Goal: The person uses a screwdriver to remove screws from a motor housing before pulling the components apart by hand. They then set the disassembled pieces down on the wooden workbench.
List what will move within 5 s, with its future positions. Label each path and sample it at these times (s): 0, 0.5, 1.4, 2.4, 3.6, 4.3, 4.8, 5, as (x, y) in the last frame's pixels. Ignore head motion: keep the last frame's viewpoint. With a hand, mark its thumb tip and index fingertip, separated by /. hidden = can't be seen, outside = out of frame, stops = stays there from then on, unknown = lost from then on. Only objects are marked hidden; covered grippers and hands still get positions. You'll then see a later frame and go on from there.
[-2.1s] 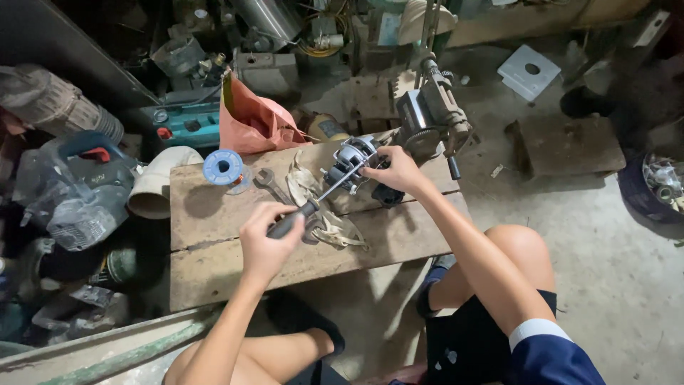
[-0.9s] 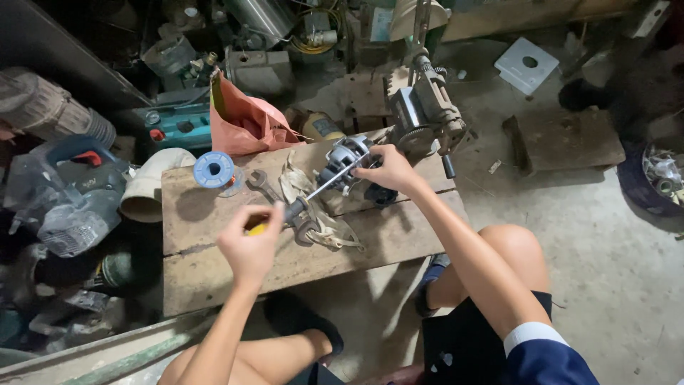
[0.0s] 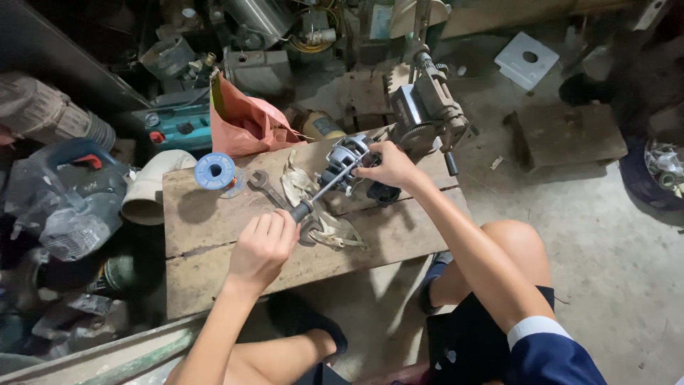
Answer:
screwdriver with black and yellow handle: (309, 202) (303, 198) (306, 202) (307, 202) (302, 190) (308, 188) (304, 198) (310, 203)
left hand: (295, 226)/(281, 214) (279, 208)/(273, 210) (285, 231)/(284, 207) (286, 217)/(296, 231) (256, 201)/(286, 213) (266, 230)/(280, 191) (281, 207)/(287, 211) (287, 213)/(296, 233)
right hand: (357, 174)/(365, 158) (357, 173)/(365, 162) (356, 172)/(371, 150) (359, 171)/(377, 149) (354, 169)/(366, 164) (360, 170)/(378, 158) (357, 170)/(370, 168) (360, 171)/(372, 159)

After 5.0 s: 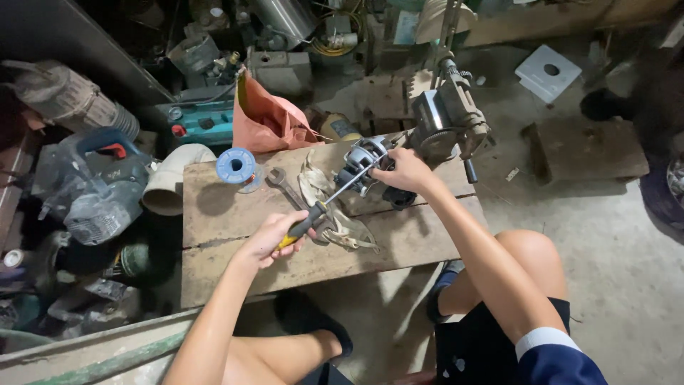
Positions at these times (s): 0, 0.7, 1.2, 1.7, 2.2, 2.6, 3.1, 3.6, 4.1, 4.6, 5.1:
left hand: (301, 213)/(309, 234) (313, 217)/(302, 203) (305, 218)/(319, 235) (300, 230)/(297, 211) (299, 215)/(297, 215) (277, 210)/(297, 230) (292, 234)/(294, 204) (310, 227)/(295, 217) (297, 213)/(308, 239) (307, 223)/(288, 211) (290, 199)/(292, 209)

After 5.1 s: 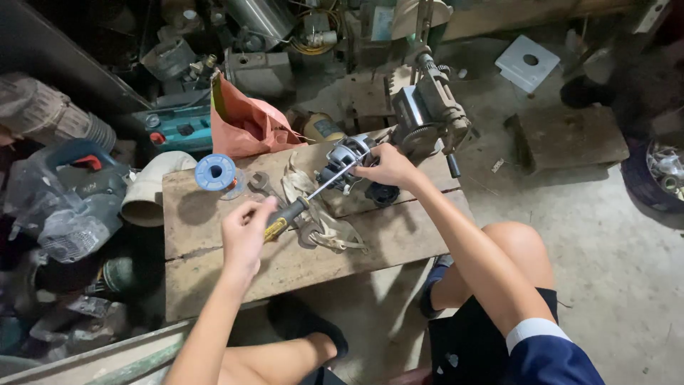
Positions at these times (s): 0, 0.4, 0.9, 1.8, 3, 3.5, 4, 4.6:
screwdriver with black and yellow handle: (305, 200) (310, 207) (305, 209) (310, 208) (319, 210) (311, 205) (303, 196) (309, 206)
left hand: (274, 202)/(277, 212) (294, 219)/(296, 243) (293, 231)/(279, 214) (297, 223)/(299, 240) (305, 222)/(309, 247) (286, 230)/(281, 217) (268, 198)/(270, 206) (296, 220)/(297, 235)

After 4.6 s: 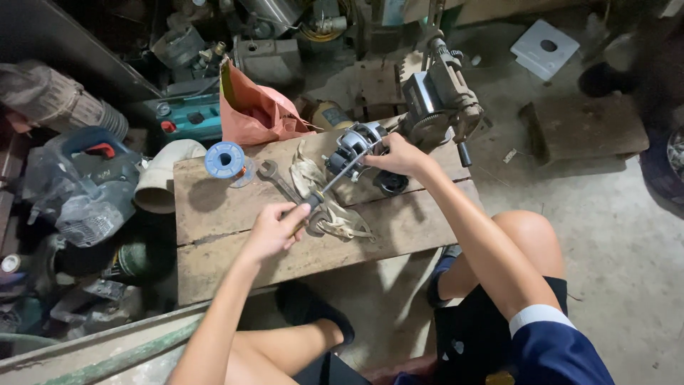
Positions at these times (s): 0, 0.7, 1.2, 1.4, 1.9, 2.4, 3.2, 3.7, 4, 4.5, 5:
screwdriver with black and yellow handle: (320, 194) (313, 184) (311, 191) (318, 191) (319, 191) (315, 196) (311, 187) (318, 196) (319, 199) (308, 190) (303, 187)
left hand: (307, 208)/(307, 223) (293, 209)/(283, 191) (273, 198)/(286, 208) (287, 207)/(303, 226) (300, 219)/(313, 190) (293, 207)/(307, 220) (290, 210)/(283, 191) (287, 202)/(294, 206) (302, 210)/(311, 234) (291, 212)/(287, 208) (286, 200)/(268, 202)
right hand: (364, 162)/(381, 153) (362, 169)/(381, 160) (361, 166)/(374, 159) (362, 164)/(371, 161) (365, 164)/(375, 159) (362, 163)/(372, 160) (358, 165)/(369, 162) (360, 164)/(372, 165) (362, 163)/(370, 160) stops

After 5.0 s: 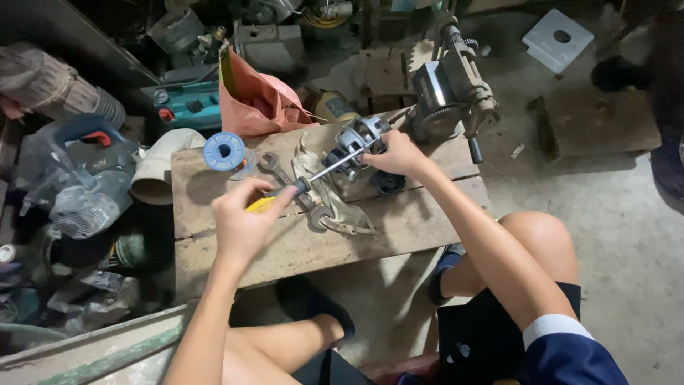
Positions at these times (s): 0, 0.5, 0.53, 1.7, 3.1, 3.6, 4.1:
screwdriver with black and yellow handle: (308, 181) (318, 189) (319, 189) (323, 193) (283, 147) (329, 133) (338, 103)
silver electric motor: (357, 144) (357, 142) (358, 142) (358, 144) (361, 151) (367, 157) (367, 130)
left hand: (290, 193)/(271, 195) (305, 208)/(300, 214) (306, 210)/(298, 213) (300, 204)/(311, 221) (290, 164)/(289, 178) (357, 156)/(337, 158) (367, 156)/(331, 129)
right hand: (365, 159)/(379, 153) (367, 157)/(378, 158) (367, 157)/(378, 157) (370, 157)/(375, 155) (363, 175)/(383, 150) (370, 167)/(388, 153) (380, 153)/(374, 140)

